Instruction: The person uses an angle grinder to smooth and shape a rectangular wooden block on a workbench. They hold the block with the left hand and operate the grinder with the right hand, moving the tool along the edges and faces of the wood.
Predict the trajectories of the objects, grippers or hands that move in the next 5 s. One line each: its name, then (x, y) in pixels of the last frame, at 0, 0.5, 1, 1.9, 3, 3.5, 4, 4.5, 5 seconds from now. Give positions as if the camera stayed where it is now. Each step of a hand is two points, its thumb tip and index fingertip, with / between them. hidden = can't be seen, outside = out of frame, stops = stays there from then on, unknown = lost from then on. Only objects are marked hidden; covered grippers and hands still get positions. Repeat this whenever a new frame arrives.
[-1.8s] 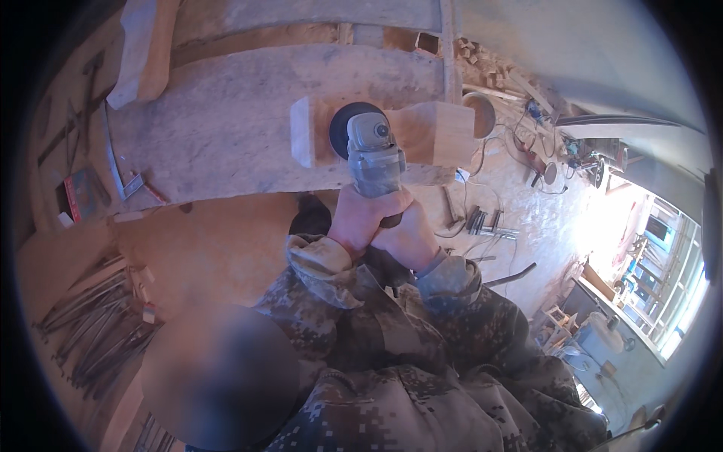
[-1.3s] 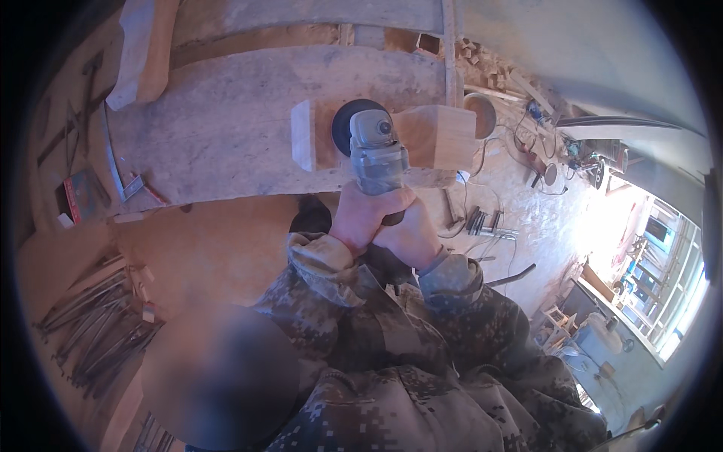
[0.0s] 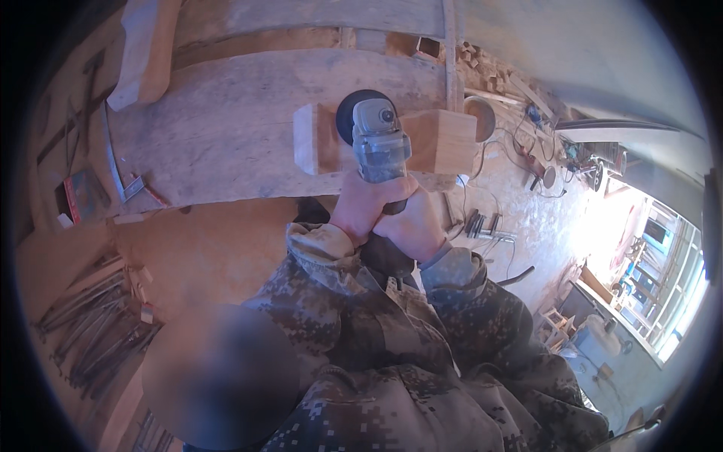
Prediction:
grey angle grinder: (381, 150) (397, 168) (385, 197) (377, 213) (446, 209) (534, 251) (523, 288) (525, 273) (526, 263)
curved wooden block: (345, 145) (345, 145) (345, 145) (345, 145) (345, 145) (345, 145) (370, 119) (390, 127) (420, 126)
left hand: (410, 180)/(405, 174) (422, 201)/(418, 192) (409, 230)/(406, 223) (405, 244)/(400, 234) (429, 258)/(426, 242) (363, 154)/(347, 159) (353, 100)/(340, 100) (345, 149)/(360, 88) (379, 138)/(406, 95)
right hand: (370, 220)/(372, 190) (380, 235)/(381, 212) (370, 262)/(372, 229) (362, 269)/(372, 236) (410, 261)/(418, 234) (518, 257)/(508, 251) (513, 285)/(506, 284) (514, 275)/(506, 273) (510, 274)/(501, 269)

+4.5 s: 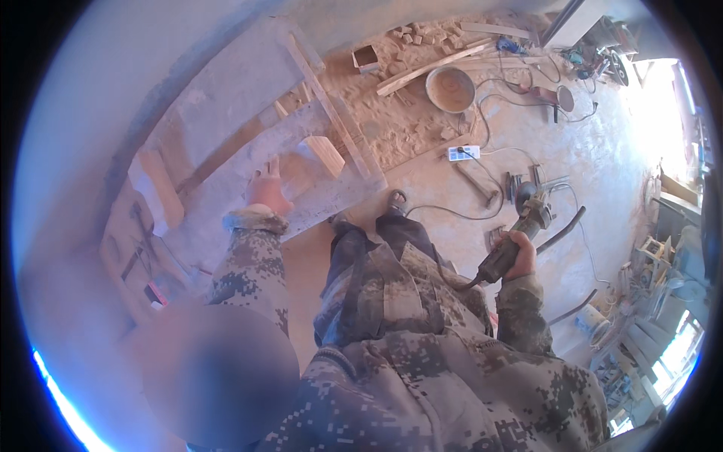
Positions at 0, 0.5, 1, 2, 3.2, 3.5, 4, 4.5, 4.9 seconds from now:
grey angle grinder: (526, 225) (500, 219) (373, 200) (290, 205) (314, 253) (315, 238) (330, 225) (307, 214) (314, 213)
curved wooden block: (296, 174) (295, 167) (285, 181) (221, 210) stops
left hand: (287, 203)/(271, 158) (295, 185)/(293, 145) (243, 202)/(251, 195) (299, 215)/(304, 211) (331, 261)/(333, 257) (332, 250)/(334, 247) (344, 242)/(345, 240) (329, 226)/(329, 222) (333, 226)/(335, 223)
right hand: (513, 233)/(504, 234) (483, 238)/(478, 236) (358, 254)/(365, 232) (310, 252)/(310, 228) (332, 297)/(320, 271) (338, 286)/(328, 264) (342, 276)/(338, 256) unknown

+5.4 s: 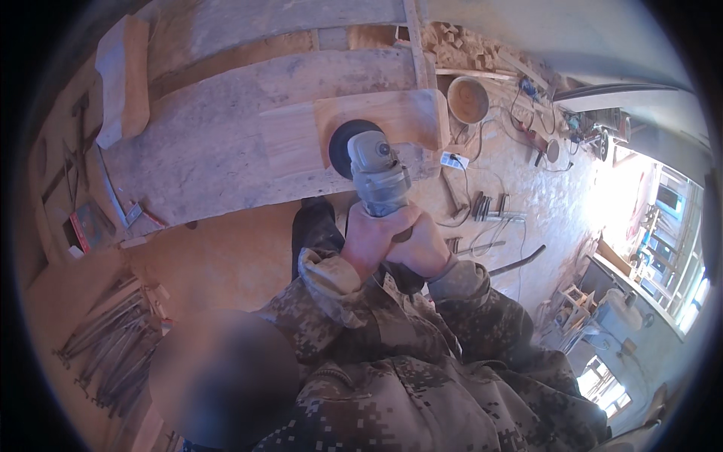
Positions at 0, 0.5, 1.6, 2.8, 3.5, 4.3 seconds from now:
grey angle grinder: (380, 184) (396, 178) (383, 158) (376, 147) (369, 138) (390, 133)
left hand: (413, 210)/(408, 205) (426, 203)/(421, 201) (416, 182)/(412, 178) (410, 171)/(404, 164) (407, 162)/(400, 158) (373, 165)/(366, 155)
right hand: (379, 249)/(380, 213) (390, 239)/(397, 210) (380, 225)/(382, 192) (374, 214)/(377, 182) (370, 205)/(373, 173) (375, 194)/(380, 162)

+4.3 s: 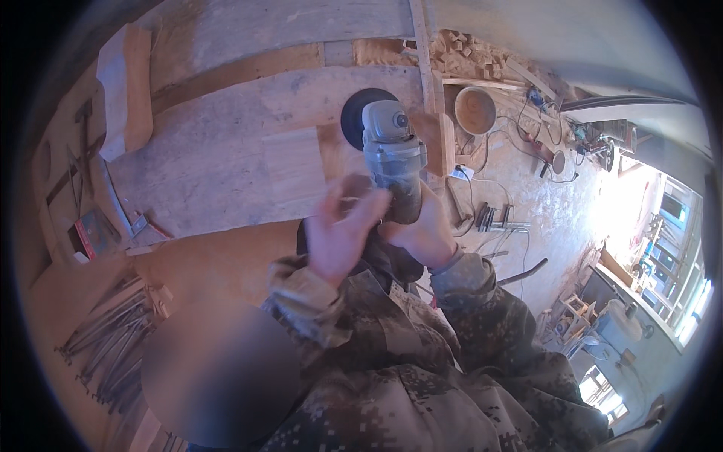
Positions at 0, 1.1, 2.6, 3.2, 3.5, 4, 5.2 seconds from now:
grey angle grinder: (394, 159) (383, 162) (390, 159) (380, 157) (391, 158) (371, 161) (399, 158)
left hand: (375, 193)/(370, 181) (261, 129)/(274, 132) stops
right hand: (377, 222)/(383, 187) (372, 223)/(382, 190) (376, 218)/(390, 190) (370, 221)/(381, 189) (373, 219)/(385, 189) (360, 226)/(368, 195) (383, 217)/(396, 186)

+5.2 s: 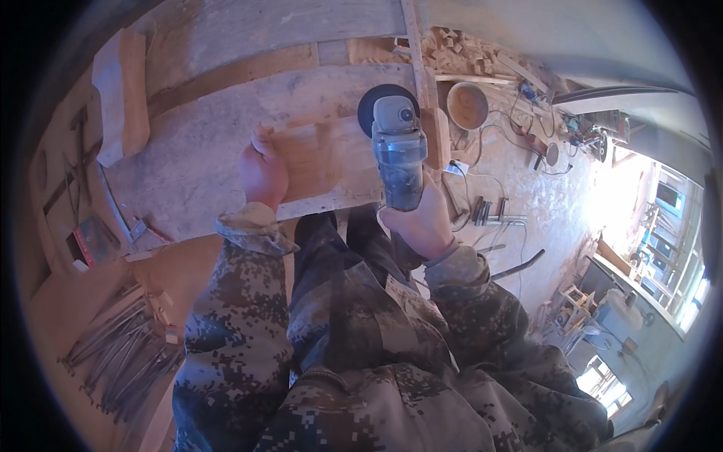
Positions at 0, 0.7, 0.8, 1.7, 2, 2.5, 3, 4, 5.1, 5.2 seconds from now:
grey angle grinder: (399, 153) (380, 173) (388, 173) (381, 176) (377, 175) (406, 177) (378, 197) (376, 204) (381, 198) (380, 196)
curved wooden block: (352, 149) (335, 158) (342, 157) (335, 159) (331, 159) (352, 150) (339, 132) (347, 130) (339, 136) (336, 136)
right hand: (384, 211)/(396, 181) (368, 237)/(376, 204) (374, 235)/(381, 204) (369, 241)/(373, 208) (365, 238)/(373, 203) (389, 239)/(396, 207) (369, 259)/(374, 221) (370, 264)/(375, 228) (376, 257)/(383, 221) (373, 256)/(380, 219)

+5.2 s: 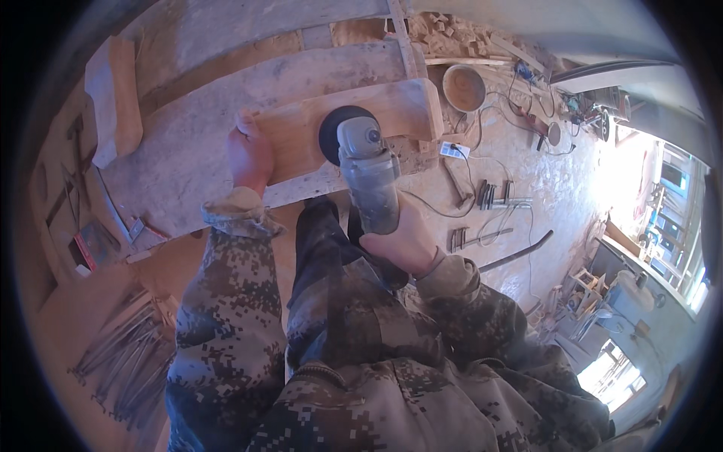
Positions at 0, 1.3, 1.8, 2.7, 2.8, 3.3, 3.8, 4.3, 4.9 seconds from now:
grey angle grinder: (369, 174) (369, 146) (365, 132) (396, 192) (417, 192) (396, 194) (381, 172) (377, 168) (373, 160)
curved wooden block: (321, 119) (320, 128) (326, 127) (390, 119) stops
left hand: (241, 110)/(257, 115) (233, 115)/(247, 119) (234, 137)/(234, 130) (427, 235)/(421, 211) (421, 237)/(415, 214) (427, 232)/(421, 211) (409, 209)/(403, 191) (406, 202)/(400, 188) (404, 191)/(400, 181)
right hand: (366, 237)/(372, 199) (364, 208)/(380, 181) (354, 194)/(373, 171) (390, 252)/(405, 214) (406, 252)/(417, 217) (388, 257)/(403, 208) (372, 234)/(389, 200) (371, 230)/(382, 191) (369, 223)/(379, 182)

